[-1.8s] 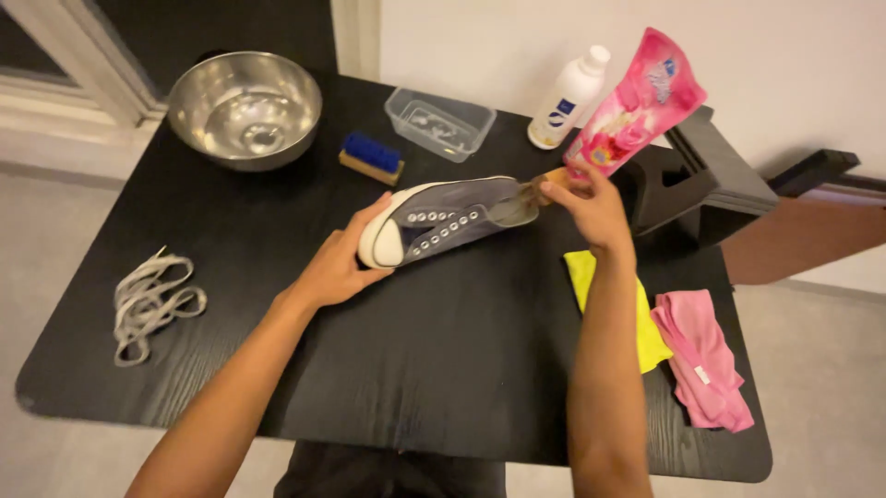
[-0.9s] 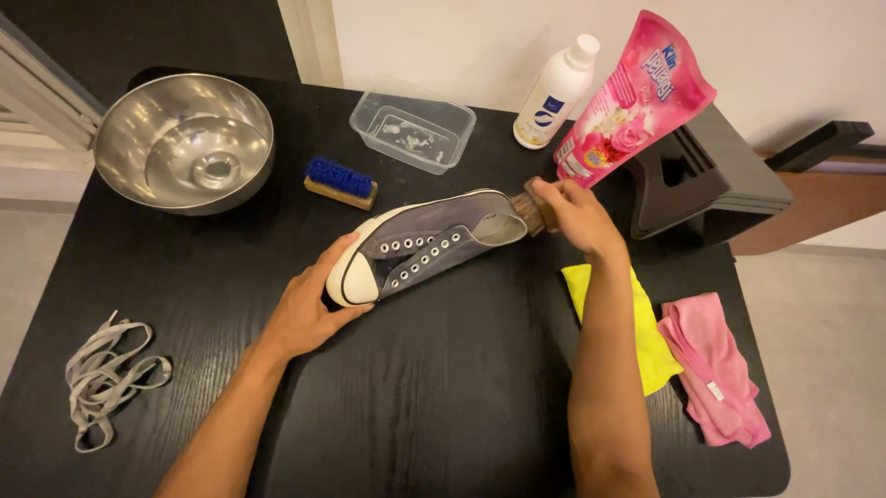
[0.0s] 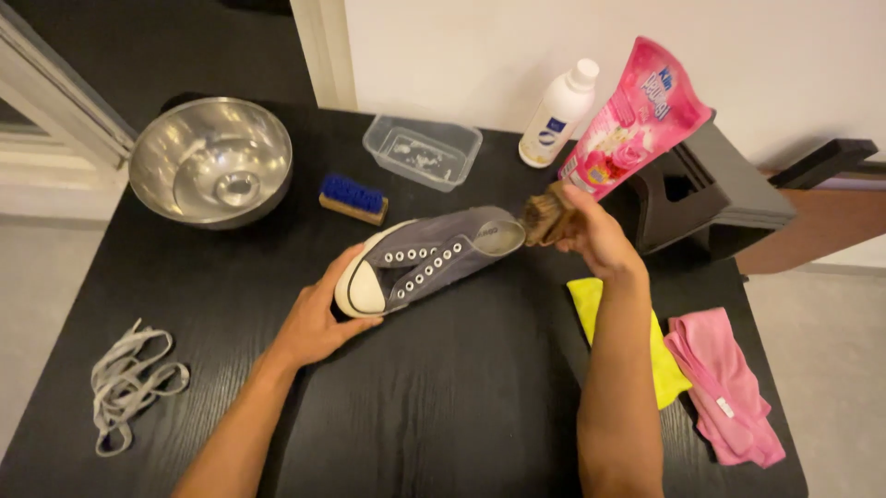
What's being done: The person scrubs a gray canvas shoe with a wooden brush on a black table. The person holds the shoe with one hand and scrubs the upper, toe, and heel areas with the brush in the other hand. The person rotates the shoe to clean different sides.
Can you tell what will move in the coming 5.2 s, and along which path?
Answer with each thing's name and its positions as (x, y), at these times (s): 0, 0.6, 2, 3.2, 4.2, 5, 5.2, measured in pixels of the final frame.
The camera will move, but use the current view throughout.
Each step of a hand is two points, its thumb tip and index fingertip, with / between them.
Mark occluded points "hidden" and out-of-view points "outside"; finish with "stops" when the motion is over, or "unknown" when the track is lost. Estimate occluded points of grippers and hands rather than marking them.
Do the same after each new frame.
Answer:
gray canvas shoe with white toe cap: (428, 257) (419, 258) (421, 256) (411, 250) (410, 260) (428, 270) (427, 283)
wooden brush with brown bristles: (550, 217) (544, 207) (522, 220) (481, 243) (472, 243) (473, 222) (428, 250)
left hand: (379, 325)/(362, 245) (375, 326)/(356, 248) (390, 327)/(360, 259) (388, 316)/(353, 254) (382, 320)/(352, 261) (398, 340)/(360, 242) (396, 339)/(366, 247)
right hand: (559, 180)/(548, 198) (580, 187)/(541, 187) (519, 217)/(526, 198) (454, 275)/(503, 246) (446, 273)/(495, 257) (448, 259)/(491, 247) (416, 292)/(462, 266)

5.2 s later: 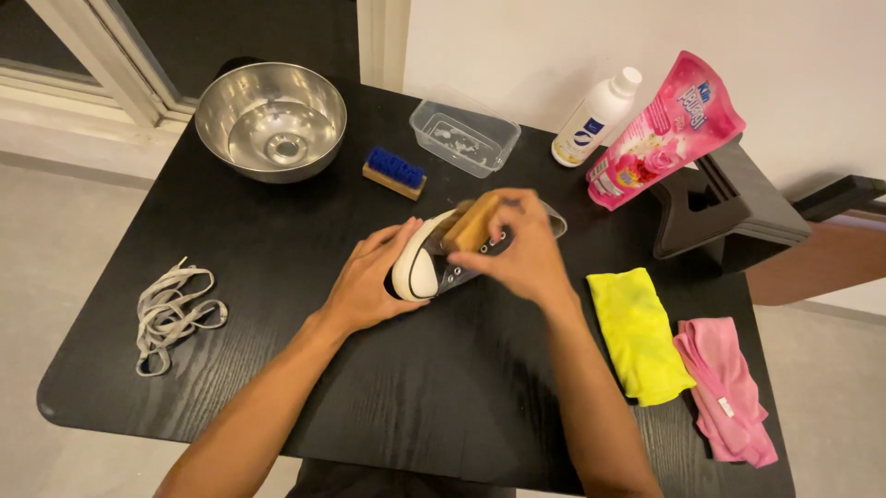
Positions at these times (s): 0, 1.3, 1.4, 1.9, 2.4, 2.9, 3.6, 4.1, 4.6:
gray canvas shoe with white toe cap: (464, 257) (467, 242) (467, 237) (468, 236) (464, 240) (468, 243) (463, 241) stops
wooden brush with brown bristles: (472, 224) (443, 223) (441, 250) (452, 256) (480, 221) (533, 208) (503, 229) (487, 249) (506, 256)
right hand: (455, 262)/(502, 243) (446, 268)/(465, 248) (453, 297)/(467, 272) (458, 304)/(467, 270) (467, 263)/(486, 242) (513, 232)/(548, 202) (486, 264)/(512, 232) (473, 282)/(494, 250) (485, 291)/(514, 273)

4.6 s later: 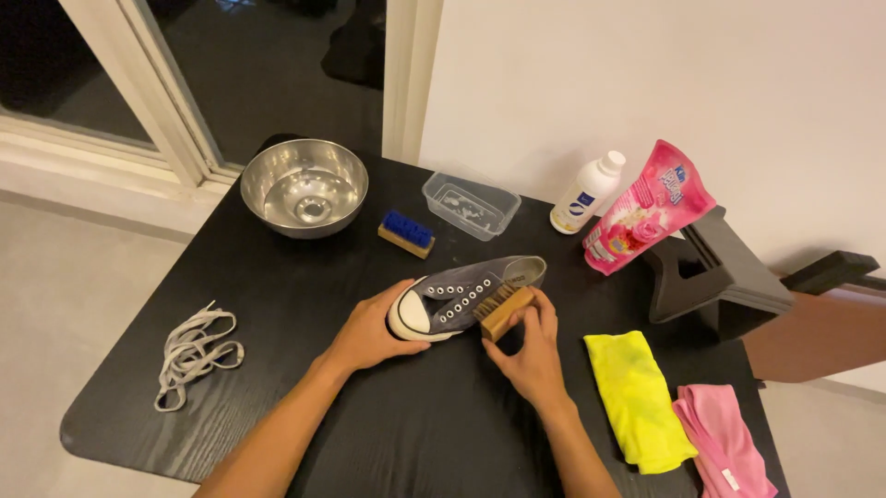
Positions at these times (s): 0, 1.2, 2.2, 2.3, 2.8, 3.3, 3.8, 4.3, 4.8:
gray canvas shoe with white toe cap: (464, 296) (470, 295) (479, 298) (478, 299) (481, 302) (474, 302) stops
wooden brush with brown bristles: (505, 310) (484, 310) (480, 319) (503, 303) (542, 293) (521, 300) (521, 308) (549, 305) (523, 307)
left hand: (427, 352)/(413, 282) (434, 354)/(420, 278) (431, 352)/(433, 289) (432, 353)/(438, 289) (427, 354)/(441, 292) (431, 351)/(435, 289) (433, 349)/(415, 276) stops
right hand: (485, 342)/(512, 326) (461, 343)/(500, 328) (459, 355)/(488, 335) (475, 333)/(509, 322) (514, 312)/(544, 314) (493, 326)/(525, 321) (495, 334)/(527, 333) (520, 321)/(556, 328) (495, 330)/(528, 333)

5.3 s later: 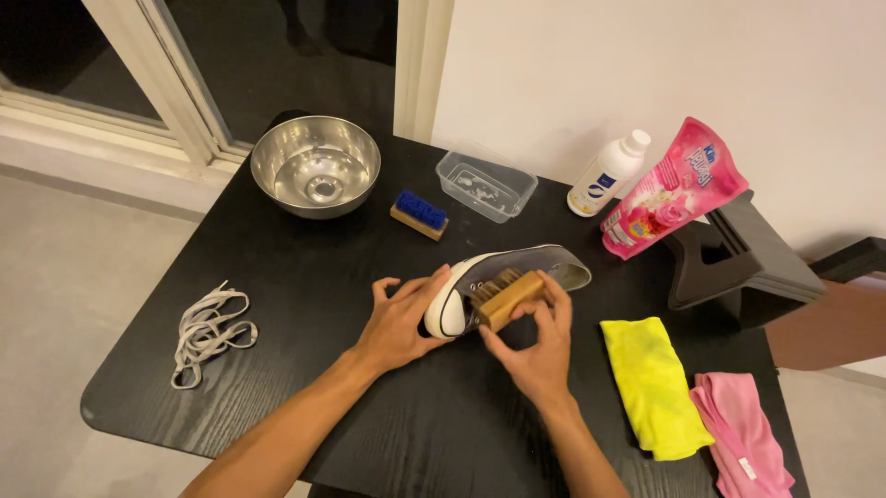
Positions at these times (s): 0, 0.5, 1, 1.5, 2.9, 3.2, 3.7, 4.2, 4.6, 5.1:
gray canvas shoe with white toe cap: (501, 282) (486, 280) (487, 281) (497, 283) (480, 282) (475, 286) stops
wooden brush with brown bristles: (508, 299) (555, 289) (550, 286) (538, 292) (578, 283) (579, 283) (563, 285) stops
left hand: (454, 338)/(446, 271) (447, 336)/(426, 264) (446, 339)/(428, 267) (449, 339)/(448, 273) (443, 336)/(426, 252) (433, 340)/(423, 262) (426, 339)/(419, 260) (431, 349)/(418, 251) (434, 348)/(416, 246) (433, 344)/(416, 244)
right hand: (484, 328)/(518, 319) (529, 310)/(561, 306) (520, 309)/(556, 299) (508, 320)/(543, 303) (550, 302)/(591, 303) (553, 301)/(592, 302) (541, 307)/(576, 303) stops

